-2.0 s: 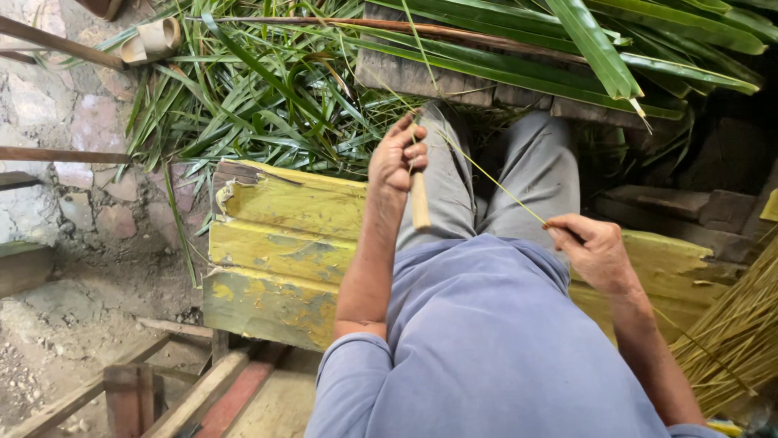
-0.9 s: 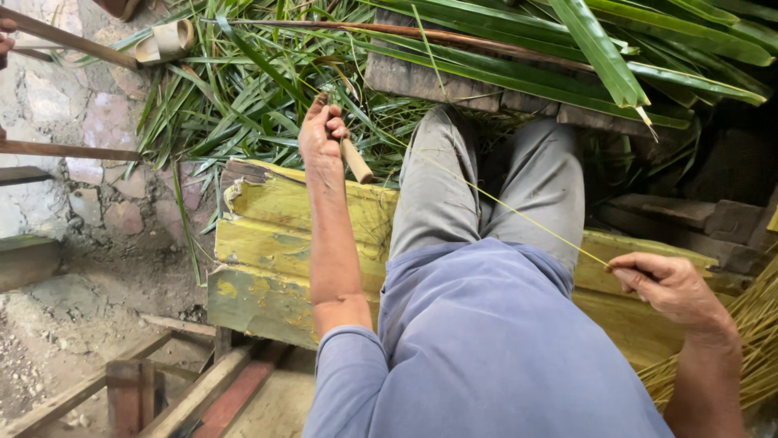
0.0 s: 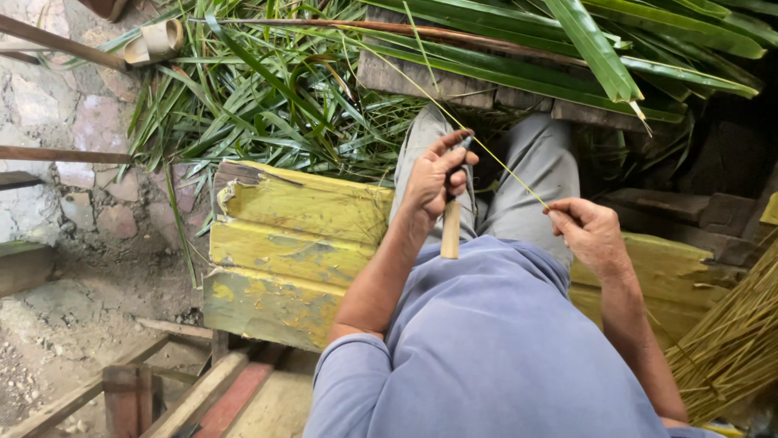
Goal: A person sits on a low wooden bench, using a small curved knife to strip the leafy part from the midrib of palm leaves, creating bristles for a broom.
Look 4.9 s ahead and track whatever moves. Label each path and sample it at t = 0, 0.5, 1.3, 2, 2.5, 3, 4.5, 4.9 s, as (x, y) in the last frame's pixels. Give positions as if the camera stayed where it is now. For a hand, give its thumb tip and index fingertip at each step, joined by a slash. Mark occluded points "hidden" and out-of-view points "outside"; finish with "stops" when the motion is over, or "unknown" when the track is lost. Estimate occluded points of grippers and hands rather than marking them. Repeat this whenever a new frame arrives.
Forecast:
small curved knife with wooden handle: (452, 204) (452, 202) (383, 160) (375, 156) (335, 152) (386, 186) (403, 195) (433, 214)
thin yellow palm midrib: (498, 162) (500, 167) (515, 187) (523, 194) (605, 158) (707, 113) (447, 161) (456, 143)
left hand: (465, 150)/(466, 132) (462, 147)/(462, 133) (372, 108)/(368, 95) (366, 108)/(360, 96) (314, 110)/(316, 103) (391, 132)/(388, 118) (400, 136)/(408, 121) (450, 163)/(454, 142)
right hand: (552, 214)/(548, 207) (551, 218)/(547, 211) (613, 250)/(605, 241) (629, 262)/(623, 249) unknown

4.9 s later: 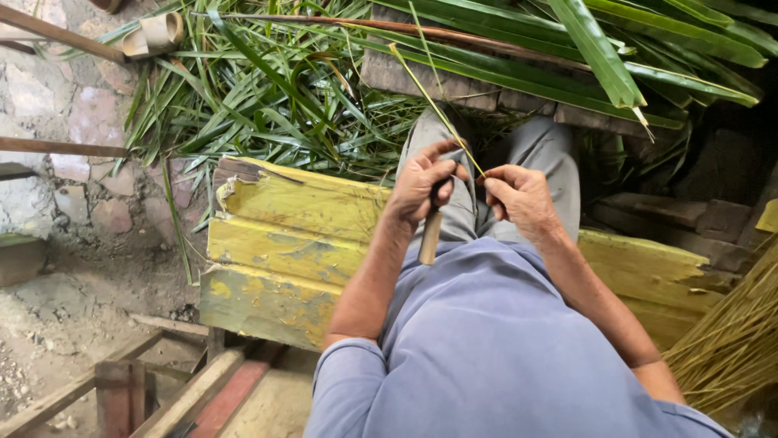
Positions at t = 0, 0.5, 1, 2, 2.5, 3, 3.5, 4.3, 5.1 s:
small curved knife with wooden handle: (435, 213) (436, 207) (413, 177) (414, 181) (454, 225) (428, 191) (389, 167) (403, 173) (446, 207)
thin yellow palm midrib: (459, 142) (470, 156) (479, 184) (497, 175) (492, 178) (490, 198) (499, 189) (499, 201) (497, 186)
left hand: (454, 163)/(458, 142) (459, 156)/(464, 138) (421, 122)/(424, 108) (428, 128)/(417, 121) (481, 177)/(488, 163) (441, 138)/(444, 123) (390, 122)/(382, 120) (406, 125)/(398, 109) (466, 159)/(465, 138)
right hand: (488, 183)/(482, 176) (499, 197)/(495, 191) (510, 219)/(505, 214) (525, 220)/(518, 218) (518, 216)/(512, 212) (519, 233)/(514, 228) (532, 228)/(526, 226) (541, 239)/(537, 236) (531, 227)/(525, 220)

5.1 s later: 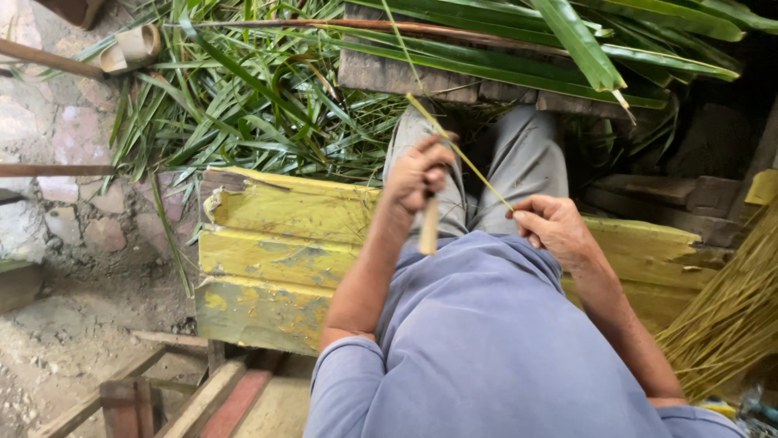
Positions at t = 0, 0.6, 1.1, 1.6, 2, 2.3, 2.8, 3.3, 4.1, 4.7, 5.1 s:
small curved knife with wooden handle: (432, 202) (351, 161) (369, 157) (382, 146) (393, 135) (392, 140) (414, 198) (415, 200) (469, 148) (467, 153) (482, 175)
thin yellow palm midrib: (481, 178) (584, 213) outside hidden hidden hidden hidden hidden hidden hidden hidden
green palm leaflet with yellow midrib: (573, 39) (573, 39) (573, 39) (573, 39) (573, 39) (573, 39) (573, 39) outside (494, 7) (453, 21) (454, 16)
green palm leaflet with pale pointed end: (585, 44) (585, 44) (585, 44) (585, 44) (585, 44) (585, 44) (585, 44) outside (500, 17) (466, 22) (497, 17)
left hand: (448, 152)/(446, 131) (344, 111)/(340, 98) (368, 109)/(371, 100) (391, 101)/(389, 93) (412, 88)/(416, 78) (404, 100)/(405, 101) (426, 150)/(432, 141) (426, 156)/(435, 142) (479, 78)/(476, 81) (479, 91)/(467, 94) (493, 99)/(491, 104)
right hand: (518, 216)/(511, 210) (618, 237)/(616, 234) outside (724, 334)/(729, 326) (705, 359)/(714, 361) (722, 352)/(730, 357) (704, 213)/(722, 201) (544, 20)/(559, 24) (530, 83)/(503, 61) (474, 103)/(471, 103) (496, 89)/(490, 92)

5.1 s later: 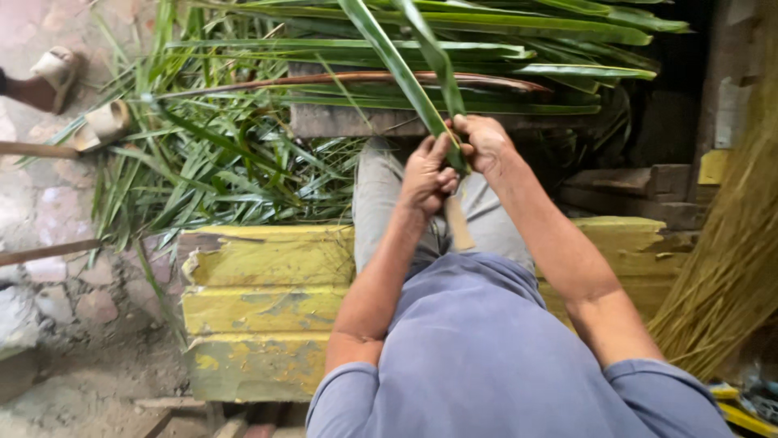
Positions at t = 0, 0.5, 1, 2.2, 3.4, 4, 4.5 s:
small curved knife with wooden handle: (451, 204) (454, 200) (449, 220) (428, 222) (434, 227) (434, 214) (424, 219)
green palm leaflet with yellow midrib: (395, 67) (392, 70) (395, 81) (381, 91) (364, 102) (371, 102) (363, 111)
green palm leaflet with pale pointed end: (438, 58) (447, 39) (463, 80) stops
left hand: (448, 134)/(447, 138) (447, 137)/(451, 148) (459, 161)/(454, 171) (424, 179)/(424, 168) (438, 180)/(442, 165) (437, 167)/(433, 157) (438, 172)/(436, 167)
right hand: (453, 118)/(449, 121) (472, 106)/(468, 105) (453, 114)/(449, 135) (472, 153)/(470, 170) (453, 168)/(449, 179) (453, 169)/(454, 183) (461, 173)/(453, 171)

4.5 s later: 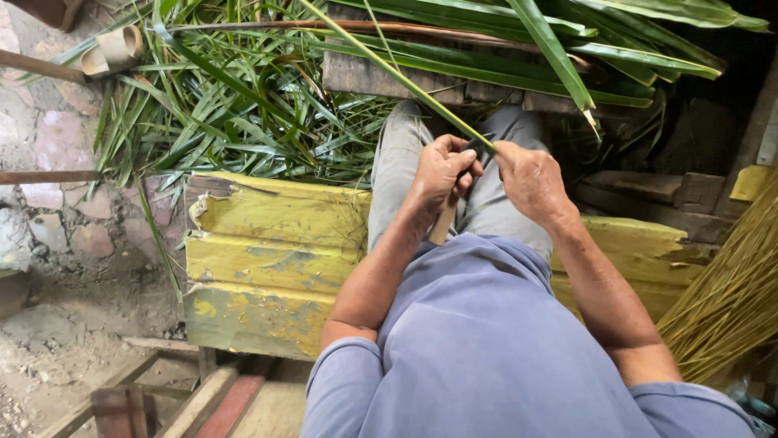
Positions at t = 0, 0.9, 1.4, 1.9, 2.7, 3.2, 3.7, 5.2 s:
small curved knife with wooden handle: (451, 198) (365, 165) (392, 196) (384, 204) (206, 235) (298, 206) (406, 212) (390, 208)
green palm leaflet with yellow midrib: (399, 77) (380, 127) (377, 132) (374, 145) (474, 50) (453, 144) (426, 93) (469, 55)
long green palm leaf strips: hidden hidden hidden hidden hidden (486, 150) (433, 133) (445, 204)
left hand: (474, 151)/(471, 146) (360, 122)/(359, 115) (388, 147)/(381, 141) (380, 158)/(373, 145) (178, 236)/(173, 232) (272, 182)/(275, 182) (405, 158)/(401, 160) (443, 215)/(447, 201)
right hand: (498, 156)/(490, 152) (557, 219)/(541, 212) (491, 172)/(489, 152) (419, 161)/(404, 156) (489, 85)/(478, 60) (579, 201)/(584, 192) (496, 191)/(495, 174) (479, 100)/(471, 118)

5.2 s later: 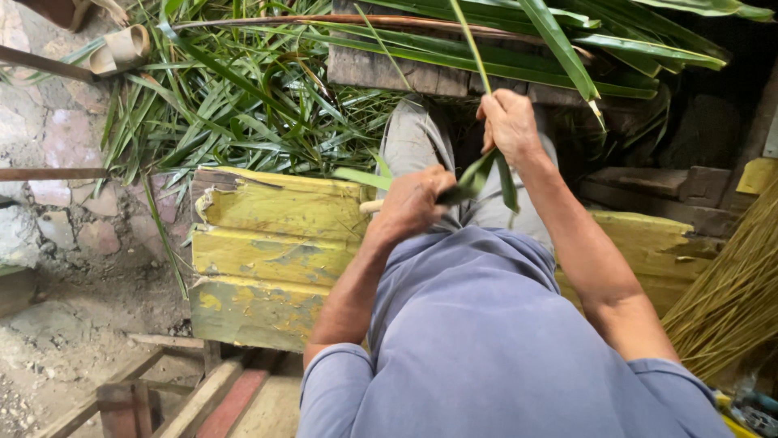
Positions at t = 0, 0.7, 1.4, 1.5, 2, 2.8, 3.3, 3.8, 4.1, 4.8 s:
small curved knife with wooden handle: (395, 203) (403, 201) (413, 199) (430, 208) (446, 212) (454, 211) (416, 177) (363, 161) (440, 216) (447, 215)
green palm leaflet with yellow midrib: (474, 51) (575, 14) (507, 42) (478, 58) (433, 64) (424, 69) (407, 97) (392, 107) (383, 81) (393, 76)
long green palm leaf strips: (452, 192) (344, 260) (314, 138) (319, 121) stops
left hand: (448, 210)/(453, 196) (347, 257)/(344, 267) (439, 158)/(447, 154) (451, 154)/(461, 145) (475, 160)/(479, 142) (478, 156)/(481, 141) (423, 127)/(421, 113) (367, 117)/(355, 111) (463, 167)/(466, 151) (470, 164)/(474, 151)
right hand: (484, 96)/(476, 114) (569, 23)/(555, 37) (536, 122)/(537, 109) (520, 139)/(519, 133) (491, 157)/(489, 158) (489, 158)/(489, 156) (507, 189)/(502, 183) (541, 190)/(535, 194) (497, 166)/(493, 168) (483, 162)/(481, 161)

